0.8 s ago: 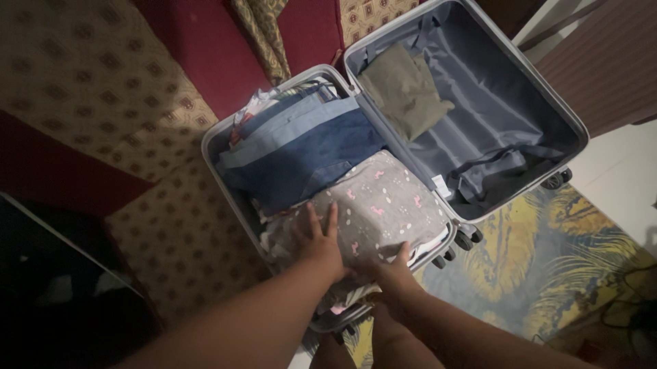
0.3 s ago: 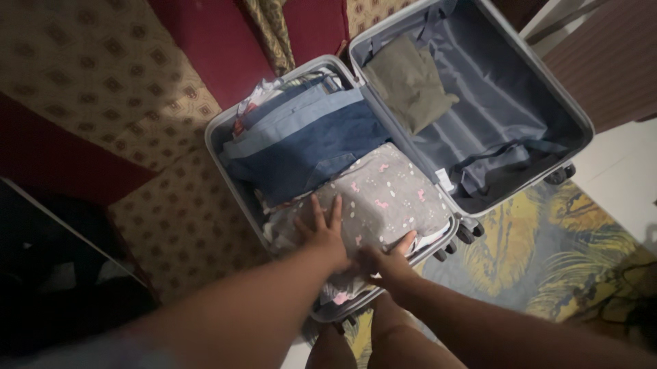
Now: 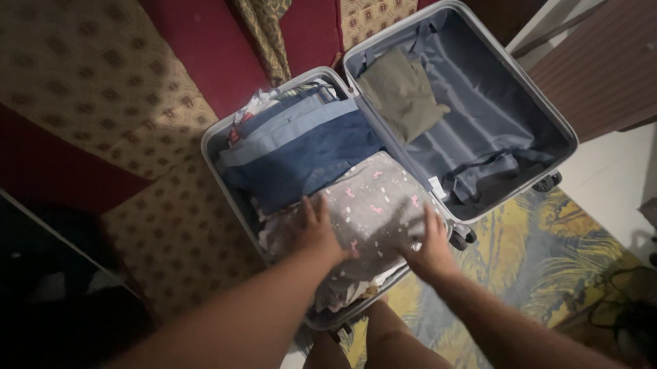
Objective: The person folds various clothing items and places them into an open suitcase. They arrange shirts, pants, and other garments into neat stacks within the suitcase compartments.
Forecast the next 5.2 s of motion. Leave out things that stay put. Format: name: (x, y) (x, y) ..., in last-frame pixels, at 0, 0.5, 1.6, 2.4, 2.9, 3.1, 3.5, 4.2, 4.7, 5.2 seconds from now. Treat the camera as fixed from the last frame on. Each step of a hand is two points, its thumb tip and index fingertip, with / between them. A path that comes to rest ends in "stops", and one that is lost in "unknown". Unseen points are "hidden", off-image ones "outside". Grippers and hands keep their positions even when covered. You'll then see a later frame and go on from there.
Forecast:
gray patterned garment: (357, 217) (364, 200) (365, 203) (360, 199) (359, 198) (361, 197) (365, 203) (403, 170) (458, 16) (398, 92)
left hand: (357, 257)/(322, 192) (365, 244)/(333, 181) (365, 240)/(334, 181) (366, 242)/(333, 183) (364, 245)/(330, 184) (363, 247)/(331, 184) (360, 255)/(326, 192) (337, 230)/(307, 192) (352, 197)/(317, 162) (356, 234)/(329, 199)
right hand: (394, 248)/(428, 205) (377, 224)/(398, 171) (377, 227)/(393, 172) (377, 228)/(391, 173) (377, 230)/(390, 170) (382, 226)/(403, 170) (404, 183)/(415, 175) (409, 161)/(389, 171) (503, 6)/(465, 6) (418, 154)/(409, 158)

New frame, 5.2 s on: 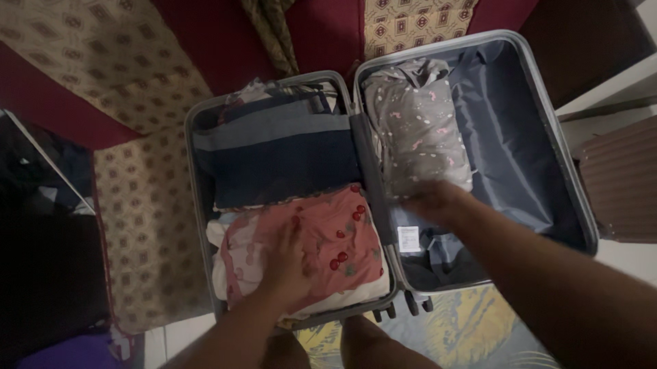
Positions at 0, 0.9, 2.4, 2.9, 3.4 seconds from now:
gray patterned garment: (418, 131) (468, 176) stops
pink cherry-print garment: (306, 248) (302, 247) (453, 99) stops
white shirt with yellow lettering: (349, 295) (349, 295) (348, 250) (346, 246) (368, 233)
left hand: (314, 267)/(299, 221) (303, 252)/(293, 216) (346, 218)/(344, 174) (337, 249)/(332, 198) (322, 198)/(318, 169)
right hand: (422, 202)/(412, 203) (340, 237)/(337, 234) (382, 236)/(400, 222) (365, 243)/(380, 214) (407, 207)/(390, 205)

